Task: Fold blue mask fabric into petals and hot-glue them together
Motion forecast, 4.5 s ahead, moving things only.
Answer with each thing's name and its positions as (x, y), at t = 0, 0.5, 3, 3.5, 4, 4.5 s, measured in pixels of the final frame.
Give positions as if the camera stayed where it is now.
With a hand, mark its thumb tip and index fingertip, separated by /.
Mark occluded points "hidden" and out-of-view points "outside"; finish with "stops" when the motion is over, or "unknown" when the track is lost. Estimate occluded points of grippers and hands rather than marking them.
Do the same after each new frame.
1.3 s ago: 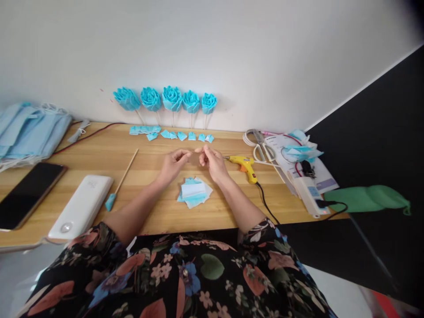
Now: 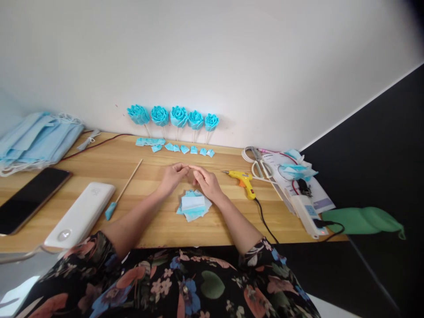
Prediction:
left hand: (191, 167)/(189, 171) (189, 168)/(188, 172) (141, 253)/(150, 245) (202, 174)/(207, 174) (198, 174)/(198, 181) (200, 174)/(192, 173)
right hand: (195, 172)/(188, 166) (194, 173)/(187, 167) (194, 172)/(194, 177) (203, 169)/(200, 183) (197, 171)/(199, 185) (195, 172)/(202, 184)

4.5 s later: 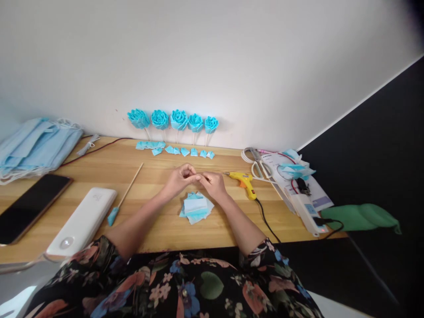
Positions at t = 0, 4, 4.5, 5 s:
left hand: (202, 176)/(194, 176) (178, 162)/(183, 162) (169, 160)/(169, 148) (160, 147)/(158, 141)
right hand: (197, 175)/(204, 186) (225, 156)/(224, 148) (210, 158)/(213, 148) (206, 158)/(206, 149)

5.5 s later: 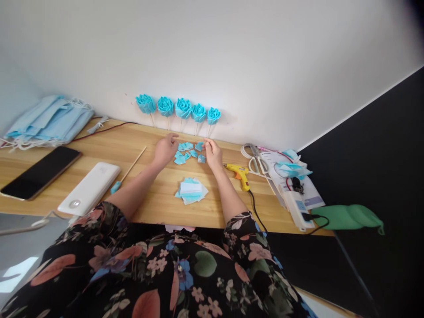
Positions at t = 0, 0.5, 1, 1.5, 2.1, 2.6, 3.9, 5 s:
bunch of small folded blue petals: (188, 152) (188, 153) (189, 158) (173, 157) (178, 163) (176, 164) (175, 164) (168, 155)
white mask fabric square: (191, 189) (191, 189) (191, 189) (191, 189) (191, 189) (191, 189) (190, 190) (202, 165)
left hand: (174, 143)/(177, 137) (188, 145)/(191, 140) (193, 158)/(198, 151) (195, 165)/(197, 165) (179, 158)/(181, 154) (170, 146)/(174, 139) (188, 168)/(197, 164) (192, 170)/(195, 167)
right hand: (207, 142)/(202, 140) (194, 147)/(194, 142) (215, 138)/(206, 132) (231, 167)/(219, 162) (190, 158)/(188, 151) (196, 152)/(191, 148) (196, 188)/(195, 184) (204, 153)/(206, 155)

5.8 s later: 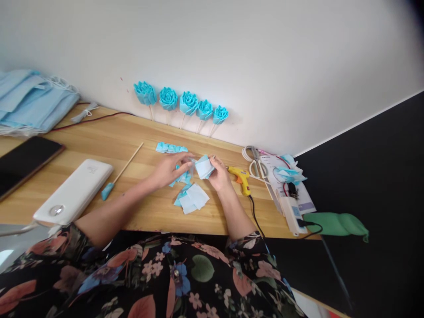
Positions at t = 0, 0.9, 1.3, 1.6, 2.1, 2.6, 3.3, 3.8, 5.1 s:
blue mask fabric square: (203, 168) (194, 165) (194, 169) (188, 167) (186, 157) (193, 158) (190, 155) (200, 160) (189, 174)
white mask fabric square: (205, 166) (204, 168) (221, 158) (218, 174) (199, 181) stops
left hand: (192, 163)/(195, 158) (189, 161)/(185, 165) (188, 161)/(183, 166) (181, 151)/(180, 161) (174, 143)/(179, 153) (180, 149)/(184, 158) (180, 149)/(181, 148) (181, 152)/(181, 151) (187, 156)/(189, 160)
right hand: (210, 157)/(210, 159) (211, 162)/(211, 162) (234, 152)/(230, 152) (221, 158)/(216, 153) (202, 163)/(194, 157) (201, 163)/(202, 162) (204, 162)/(199, 159) (202, 163)/(204, 151) (195, 176)/(196, 151)

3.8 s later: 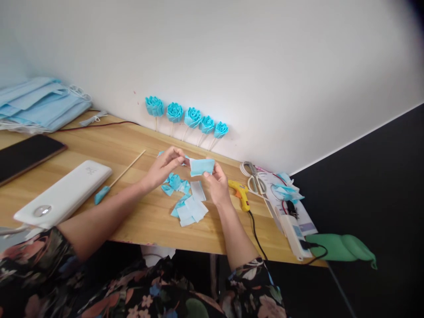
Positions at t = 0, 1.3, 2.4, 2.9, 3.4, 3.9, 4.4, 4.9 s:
blue mask fabric square: (201, 167) (189, 181) (186, 172) (189, 172) (196, 178) (185, 196) stops
left hand: (184, 157)/(184, 158) (189, 163)/(190, 169) (188, 169)/(190, 148) (189, 171)/(192, 150) (187, 170)/(194, 156) (180, 175)/(181, 175) (182, 162)/(181, 164) (189, 160)/(188, 167)
right hand: (203, 172)/(205, 161) (195, 185)/(197, 160) (200, 174)/(196, 167) (198, 176)/(197, 179) (206, 178)/(205, 182) (206, 170)/(200, 178) (203, 170)/(199, 166) (194, 176)/(195, 162)

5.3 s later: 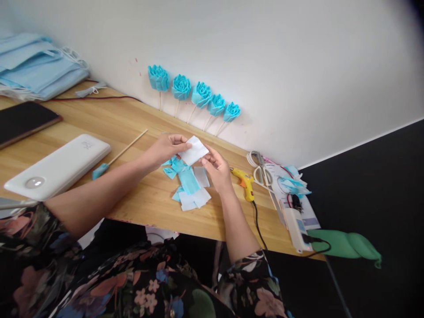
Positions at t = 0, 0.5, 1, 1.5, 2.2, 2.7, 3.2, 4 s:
white mask fabric square: (193, 151) (197, 154) (197, 152) (198, 152) (198, 161) (196, 159) (192, 164) (197, 149)
left hand: (194, 147)/(190, 149) (198, 149)/(193, 151) (197, 148)/(192, 151) (194, 147)/(193, 150) (197, 158)/(203, 145) (196, 157)/(202, 131) (197, 156)/(201, 131) (196, 149)/(194, 153)
right hand: (202, 159)/(201, 145) (196, 164)/(196, 151) (205, 159)/(202, 145) (203, 157)/(204, 159) (202, 159)/(201, 160) (210, 155)/(208, 143) (201, 161)/(199, 150) (218, 152)/(219, 144)

